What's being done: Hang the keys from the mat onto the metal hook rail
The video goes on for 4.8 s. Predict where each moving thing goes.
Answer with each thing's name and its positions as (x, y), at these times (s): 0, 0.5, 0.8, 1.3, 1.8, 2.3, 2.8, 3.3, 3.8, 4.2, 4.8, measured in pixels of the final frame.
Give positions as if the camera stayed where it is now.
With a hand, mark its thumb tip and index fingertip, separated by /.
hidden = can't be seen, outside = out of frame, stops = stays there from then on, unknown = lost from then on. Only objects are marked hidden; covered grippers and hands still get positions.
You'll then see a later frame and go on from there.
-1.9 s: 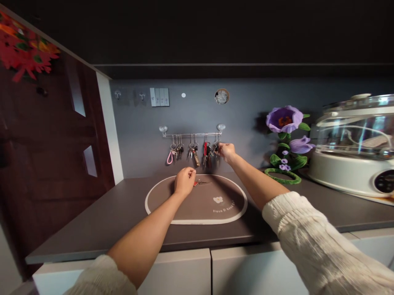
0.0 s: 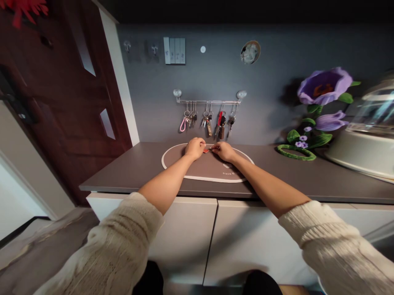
key with small red tag: (208, 150) (208, 149) (211, 144) (211, 143) (221, 136) (242, 120) (240, 117) (238, 123) (238, 120) stops
left hand: (203, 145)/(205, 145) (205, 146)/(207, 146) (208, 142)/(210, 144) (210, 137)/(211, 138) (212, 139)/(211, 140) (212, 143)/(213, 146) (211, 143)/(212, 145) (211, 141)/(211, 143) (213, 143)/(200, 120) (200, 156)/(187, 124) (194, 125)/(179, 116)
right hand: (213, 151)/(212, 151) (212, 148)/(212, 148) (213, 141)/(213, 143) (211, 138)/(213, 139) (221, 131)/(222, 135) (241, 114)/(242, 116) (239, 114)/(240, 113) (239, 119)/(240, 121) (228, 133)/(239, 119) (224, 150)/(240, 124) (229, 125)/(248, 119)

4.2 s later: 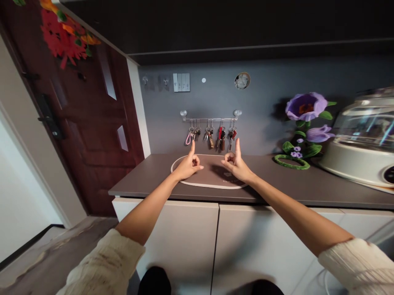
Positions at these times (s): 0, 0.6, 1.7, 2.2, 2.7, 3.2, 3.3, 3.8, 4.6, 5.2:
keyring with pink loop strap: (188, 138) (190, 136) (200, 121) (199, 147) (191, 164) hidden hidden hidden hidden hidden
keyring with black-headed key: (230, 135) (230, 135) (233, 121) (226, 131) (226, 169) stops
key with small red tag: (234, 135) (234, 135) (239, 115) (228, 123) hidden hidden hidden hidden hidden hidden
small ring of silver keys: (193, 134) (193, 135) (202, 121) (201, 147) (194, 165) hidden hidden hidden hidden hidden
small ring of silver keys: (196, 134) (196, 134) (203, 122) (203, 148) (198, 164) hidden hidden hidden hidden hidden
key bunch with tan tag: (209, 137) (209, 137) (209, 137) (209, 137) (209, 137) (211, 136) (212, 135) (212, 133) (204, 160) (204, 160)
keys with red and brown straps: (220, 138) (220, 138) (228, 124) (226, 135) (218, 159) stops
small dark-headed key: (199, 133) (199, 133) (204, 122) (203, 149) (203, 167) stops
left hand: (203, 167)/(192, 140) (198, 139)/(185, 131) (205, 124)/(203, 118) (205, 152)/(204, 146) (201, 149)/(201, 154) (206, 170)/(208, 160) (206, 170)/(209, 160) (203, 157)/(203, 155) (193, 141)/(190, 157) (189, 145)/(186, 161)
right hand: (223, 161)/(236, 140) (228, 139)/(245, 133) (230, 124)/(235, 117) (223, 135)/(224, 128) (216, 142)/(218, 143) (209, 135)/(210, 136) (210, 134)/(211, 135) (211, 134)/(210, 132) (227, 140)/(229, 157) (228, 146)/(230, 163)

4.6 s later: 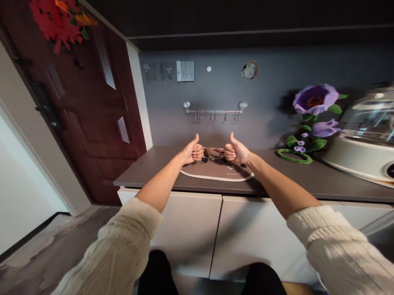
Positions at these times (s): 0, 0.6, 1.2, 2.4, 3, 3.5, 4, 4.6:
keyring with pink loop strap: hidden hidden hidden (197, 151) (195, 147) (197, 151) (200, 151) (195, 133)
left hand: (197, 133)/(193, 150) (192, 137)/(190, 154) (200, 145)/(200, 146) (200, 145)/(199, 147) (198, 137)/(197, 138) (201, 138)/(198, 138) (202, 141)/(202, 141) (188, 138)/(190, 141)
right hand: (232, 133)/(233, 150) (232, 139)/(234, 156) (210, 142)/(210, 141) (208, 151)/(206, 150) (204, 144)/(202, 144) (203, 142)/(203, 144) (206, 139)/(206, 141) (202, 122)/(201, 125)

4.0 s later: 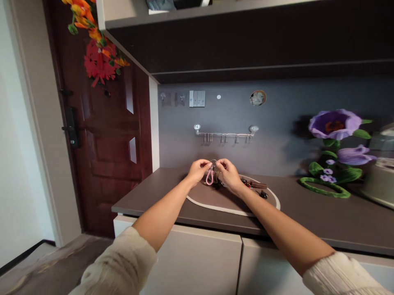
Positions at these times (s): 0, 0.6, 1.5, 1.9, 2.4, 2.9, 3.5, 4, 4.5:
keyring with pink loop strap: (210, 175) (204, 156) (200, 151) stops
left hand: (212, 164)/(212, 164) (197, 160)/(198, 164) (197, 160)/(198, 164) (198, 161)/(198, 164) (201, 164)/(202, 167) (209, 174)/(210, 175) (210, 183)/(211, 183) (206, 176)/(208, 177) (205, 169)/(207, 171)
right hand: (217, 162)/(216, 164) (211, 145)/(210, 147) (207, 142)/(206, 144) (207, 144)/(206, 145) (211, 145)/(210, 148) (219, 164)/(218, 163) (220, 175)/(217, 174) stops

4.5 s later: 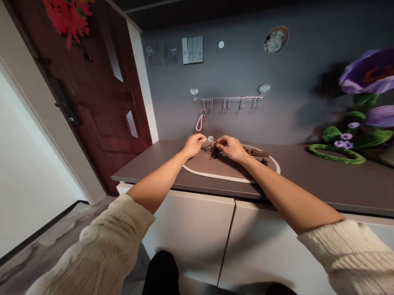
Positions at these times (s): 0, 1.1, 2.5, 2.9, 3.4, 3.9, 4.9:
small ring of silver keys: (209, 143) (211, 138) (211, 113) (209, 114) (208, 116) stops
right hand: (218, 146)/(216, 144) (218, 137)/(216, 138) (215, 107)/(214, 107) (214, 105)/(212, 105) (213, 109)/(212, 109) (214, 113)/(213, 113) (220, 144)/(218, 144)

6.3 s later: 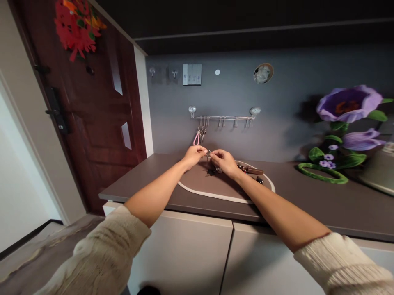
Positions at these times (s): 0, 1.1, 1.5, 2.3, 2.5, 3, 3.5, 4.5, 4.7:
small ring of silver keys: (208, 157) (208, 131) (207, 130) (207, 132) stops
left hand: (207, 151)/(208, 152) (198, 143)/(201, 147) (198, 144)/(200, 147) (197, 145)/(199, 148) (198, 145)/(200, 148) (204, 149)/(205, 151) (212, 164)/(212, 164) stops
right hand: (210, 154)/(210, 156) (212, 127)/(211, 130) (210, 125)/(208, 126) (209, 128)/(208, 131) (210, 129)/(209, 131) (218, 138)/(216, 139) (222, 162)/(220, 160) (221, 166)/(217, 166) (221, 167)/(217, 165)

